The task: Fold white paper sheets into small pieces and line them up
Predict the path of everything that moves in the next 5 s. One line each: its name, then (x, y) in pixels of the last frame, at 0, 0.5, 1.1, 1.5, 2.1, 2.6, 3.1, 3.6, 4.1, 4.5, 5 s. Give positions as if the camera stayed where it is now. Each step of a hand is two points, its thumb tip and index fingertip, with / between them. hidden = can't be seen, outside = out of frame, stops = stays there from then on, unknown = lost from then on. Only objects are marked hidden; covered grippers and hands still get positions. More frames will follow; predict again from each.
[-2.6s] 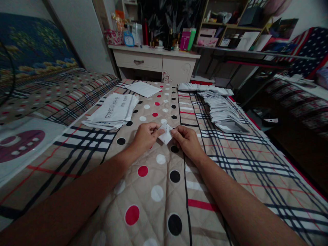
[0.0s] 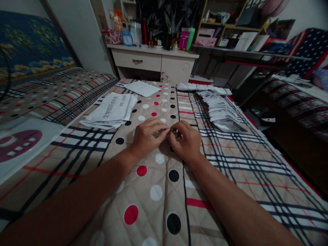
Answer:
small folded white paper: (169, 130) (169, 131) (169, 131) (166, 131) (166, 138) (167, 133) (163, 129) (171, 126) (168, 125) (167, 130) (178, 130)
left hand: (167, 129)/(170, 130) (157, 126)/(162, 125) (163, 135)/(156, 136) (164, 135)/(157, 137) (165, 132)/(163, 135) (160, 126)/(153, 131) (167, 133)/(162, 137) (171, 129)/(166, 136) (162, 120)/(162, 125) (162, 127)/(165, 127) (161, 126)/(163, 132)
right hand: (172, 132)/(171, 133) (181, 128)/(180, 128) (184, 129)/(183, 130) (169, 135)/(168, 128) (169, 133)/(169, 136) (176, 130)/(176, 131) (175, 128)/(176, 130) (172, 126)/(175, 135) (173, 130)/(172, 127) (174, 129)/(172, 129) (189, 131)/(188, 129)

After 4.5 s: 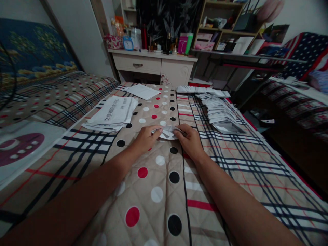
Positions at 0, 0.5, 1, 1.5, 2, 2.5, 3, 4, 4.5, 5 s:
small folded white paper: (168, 133) (176, 133) (226, 127) (224, 125) (228, 126) stops
white paper sheet with printed characters: (114, 111) (114, 111) (114, 111) (114, 111) (114, 111) (114, 111) (114, 111) (115, 108) (121, 106) (168, 130)
left hand: (163, 130)/(166, 129) (162, 128)/(163, 134) (164, 131)/(166, 134) (164, 133)/(167, 135) (163, 133)/(166, 134) (138, 125)/(142, 115) (128, 122)/(126, 113) (123, 119)/(126, 116) (133, 108)/(140, 105) (171, 152)/(178, 146)
right hand: (175, 131)/(172, 132) (189, 133)/(188, 131) (234, 129)/(235, 129) (230, 126)/(233, 126) (208, 136)/(211, 132) (177, 142)/(176, 143) (176, 142)/(175, 143) (141, 203)/(141, 165) (142, 167)/(142, 164) unknown

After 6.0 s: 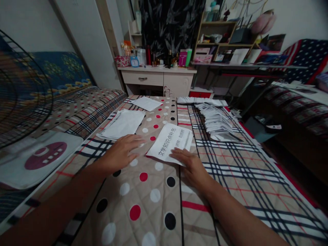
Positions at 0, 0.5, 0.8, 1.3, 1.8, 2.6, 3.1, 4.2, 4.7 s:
left hand: (137, 152)/(144, 142) (152, 152)/(154, 154) (153, 147)/(149, 152) (153, 145)/(152, 142) (153, 146)/(151, 137) (153, 146)/(151, 138) (151, 145)/(148, 144) (159, 151)/(167, 144) (158, 152)/(168, 148)
right hand: (183, 166)/(169, 157) (180, 155)/(178, 155) (183, 148)/(191, 159) (180, 149)/(186, 139) (181, 150)/(186, 137) (180, 151)/(186, 137) (184, 149)/(187, 151) (186, 154)/(181, 158) (180, 154)/(179, 156)

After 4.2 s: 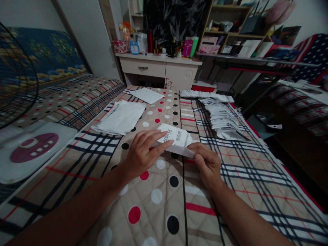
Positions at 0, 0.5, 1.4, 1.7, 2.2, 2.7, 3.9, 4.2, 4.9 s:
white paper sheet with printed characters: (174, 139) (175, 141) (197, 128) (193, 130) (166, 143) (167, 146) (166, 136) (163, 143) (165, 142)
left hand: (162, 148)/(172, 142) (161, 149)/(173, 146) (102, 121)/(114, 111) (110, 133)/(122, 126) (118, 133)/(131, 127) (142, 156)/(156, 148) (156, 141)/(149, 122) (156, 136)/(151, 126) (162, 138)/(160, 138)
right hand: (194, 154)/(187, 157) (186, 153)/(185, 155) (209, 138)/(213, 144) (206, 139)/(208, 142) (183, 152)/(181, 150) (181, 157)/(176, 151) (177, 138)/(183, 132) (177, 138)/(179, 143) (173, 140)/(176, 141)

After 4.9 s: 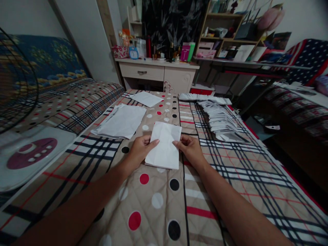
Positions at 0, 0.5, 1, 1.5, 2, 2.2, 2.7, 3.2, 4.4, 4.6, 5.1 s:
white paper sheet with printed characters: (165, 145) (165, 146) (161, 139) (164, 141) (167, 138) (170, 128) (169, 136) (169, 136) (172, 132) (171, 132) (164, 131)
left hand: (162, 142)/(160, 141) (161, 144)/(158, 140) (157, 140)/(152, 131) (157, 143)/(158, 136) (154, 147)/(161, 132) (157, 150)/(166, 138) (154, 148)/(159, 148) (149, 145)/(155, 145) (164, 152)/(164, 149) (164, 151)/(163, 149) (161, 148)/(163, 145)
right hand: (172, 143)/(175, 143) (174, 142)/(175, 135) (172, 144)/(168, 141) (176, 143)/(173, 140) (179, 137)/(176, 136) (180, 138)/(180, 130) (182, 136)/(180, 131) (183, 137)/(188, 126) (180, 135)/(184, 145) (187, 133)/(189, 139) (196, 132)/(195, 132)

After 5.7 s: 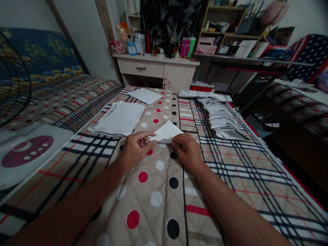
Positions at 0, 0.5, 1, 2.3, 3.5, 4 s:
white paper sheet with printed characters: (167, 133) (167, 135) (168, 134) (165, 139) (164, 136) (163, 135)
left hand: (158, 141)/(157, 136) (157, 143)/(157, 136) (155, 151)/(167, 147) (161, 151)/(166, 148) (162, 147)/(163, 150) (161, 149)/(168, 148)
right hand: (173, 142)/(170, 144) (173, 144)/(173, 142) (174, 145)/(172, 144) (187, 144)/(179, 133) (173, 138)/(174, 140) (172, 138)/(173, 134)

